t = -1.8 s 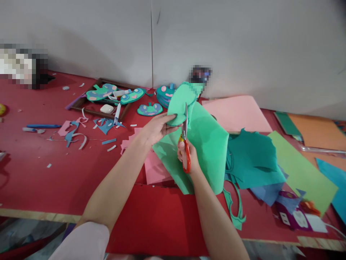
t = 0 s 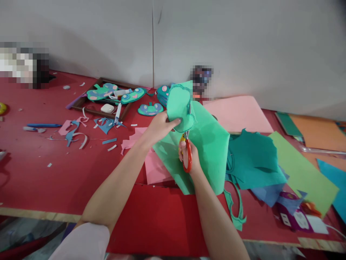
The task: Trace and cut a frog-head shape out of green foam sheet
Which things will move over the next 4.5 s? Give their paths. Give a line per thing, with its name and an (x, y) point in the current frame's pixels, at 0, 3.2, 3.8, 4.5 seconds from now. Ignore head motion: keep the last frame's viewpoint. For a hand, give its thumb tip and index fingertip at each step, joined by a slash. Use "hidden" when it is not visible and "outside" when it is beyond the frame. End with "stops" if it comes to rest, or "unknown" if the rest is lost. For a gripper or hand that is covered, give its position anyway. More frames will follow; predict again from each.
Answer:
left hand: (183, 120)/(181, 121) (177, 112)/(176, 117) (177, 112)/(176, 117) (174, 106)/(172, 104)

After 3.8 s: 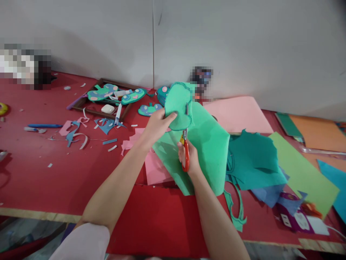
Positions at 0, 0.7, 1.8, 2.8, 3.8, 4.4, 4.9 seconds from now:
red and yellow handled scissors: (185, 137) (183, 137) (185, 139) (190, 145) (189, 146) stops
green foam frog-head piece: (179, 106) (176, 108) (179, 112) (185, 120) (184, 121) stops
left hand: (177, 113)/(176, 118) (174, 107)/(172, 105) (176, 112)/(177, 107) (184, 121)/(183, 114) (184, 118)/(183, 120) (182, 117)/(179, 120) (182, 120)/(179, 124)
right hand: (176, 143)/(181, 148) (174, 146)/(180, 149) (179, 144)/(181, 150) (181, 141)/(182, 149) (180, 143)/(184, 152) (185, 143)/(181, 152) (183, 144)/(181, 151)

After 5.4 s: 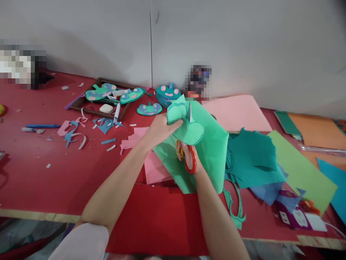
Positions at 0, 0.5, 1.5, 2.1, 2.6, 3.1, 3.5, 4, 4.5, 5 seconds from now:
red and yellow handled scissors: (188, 146) (188, 146) (187, 145) (185, 144) (186, 144) (186, 145) (185, 144) (185, 144) (182, 142) (185, 145)
green foam frog-head piece: (184, 123) (185, 123) (184, 122) (184, 121) (183, 121) (183, 122) (182, 121) (179, 120) (173, 119) (180, 122)
left hand: (182, 121)/(181, 122) (183, 121)/(182, 119) (182, 120)/(181, 117) (182, 120)/(182, 117) (181, 117)/(182, 115) (180, 116)/(181, 116) (179, 116)/(180, 115) (178, 113)/(177, 114) (173, 108)/(173, 105) (176, 113)/(175, 108)
right hand: (181, 142)/(181, 153) (182, 141)/(180, 153) (181, 142)/(179, 153) (180, 142)/(180, 155) (180, 142)/(180, 154) (180, 142)/(180, 154) (179, 141)/(180, 152) (177, 143)/(178, 150) (173, 143)/(177, 149) (177, 141)/(179, 150)

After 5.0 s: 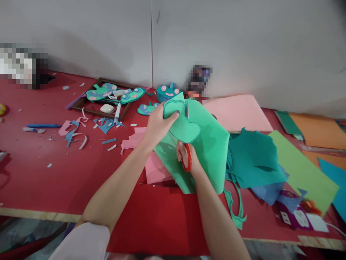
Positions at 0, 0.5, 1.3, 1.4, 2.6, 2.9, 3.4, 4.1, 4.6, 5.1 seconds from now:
red and yellow handled scissors: (186, 144) (187, 145) (188, 149) stops
green foam frog-head piece: (181, 121) (182, 121) (184, 124) (185, 124) (185, 129) (186, 129) (187, 128) (186, 129) (185, 128) (182, 127)
left hand: (177, 113)/(176, 108) (176, 112)/(175, 107) (180, 115)/(179, 110) (180, 116)/(180, 111) (184, 120)/(184, 114) (184, 120)/(185, 116) (185, 121)/(185, 117) (184, 120)/(185, 116) (184, 119)/(185, 115) (183, 118)/(184, 112)
right hand: (178, 141)/(179, 150) (180, 143)/(178, 149) (181, 144)/(175, 146) (181, 144)/(175, 146) (182, 142)/(175, 137) (183, 140)/(175, 137) (188, 137)/(176, 132) (183, 141)/(177, 137) (182, 141)/(177, 137) (179, 144)/(176, 136)

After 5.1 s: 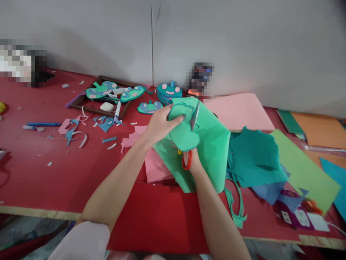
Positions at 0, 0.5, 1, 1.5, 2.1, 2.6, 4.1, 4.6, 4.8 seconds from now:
red and yellow handled scissors: (189, 150) (188, 150) (188, 148) (188, 146) (188, 138) (188, 138) (191, 136) stops
green foam frog-head piece: (183, 126) (182, 125) (181, 124) (179, 124) (176, 119) (178, 120) (181, 122) stops
left hand: (184, 116)/(185, 110) (183, 116)/(184, 109) (183, 115)/(184, 110) (182, 115)/(182, 110) (181, 108)/(174, 111) (181, 111)/(177, 112) (184, 115)/(179, 116) stops
right hand: (179, 142)/(176, 135) (179, 142)/(176, 134) (177, 142)/(176, 135) (178, 141)/(176, 135) (180, 142)/(178, 143) (183, 143)/(178, 143) (187, 141)/(179, 142) (187, 140)/(180, 144) (186, 140)/(180, 145)

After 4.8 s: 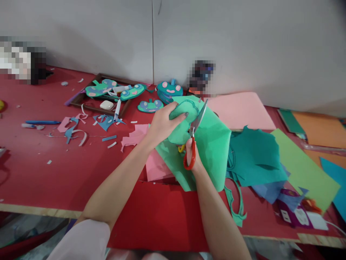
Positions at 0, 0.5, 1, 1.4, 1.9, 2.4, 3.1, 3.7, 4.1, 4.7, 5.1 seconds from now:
red and yellow handled scissors: (192, 134) (192, 135) (192, 135) (192, 134) (191, 134) (190, 135) (188, 135) (187, 137) (186, 138) (183, 139) (182, 139)
green foam frog-head piece: (182, 121) (181, 121) (183, 120) (184, 120) (183, 120) (181, 120) (173, 118) (169, 117) (165, 117) (159, 118) (157, 118)
left hand: (187, 114)/(182, 115) (187, 114)/(181, 115) (188, 114)/(184, 114) (189, 114)/(182, 116) (188, 114)/(180, 116) (187, 113)/(179, 114) (179, 107)/(172, 111) (175, 105)/(170, 108) (171, 105)/(168, 107) (166, 104)/(166, 106) (165, 104)/(164, 105)
right hand: (187, 139)/(181, 144) (188, 139)/(176, 141) (188, 139)/(176, 139) (187, 138)/(177, 139) (186, 139)/(178, 142) (184, 140)/(180, 145) (185, 142)/(180, 148) (184, 143)/(181, 151) (184, 145)/(181, 152) (181, 147)/(181, 153) (179, 147)/(180, 153)

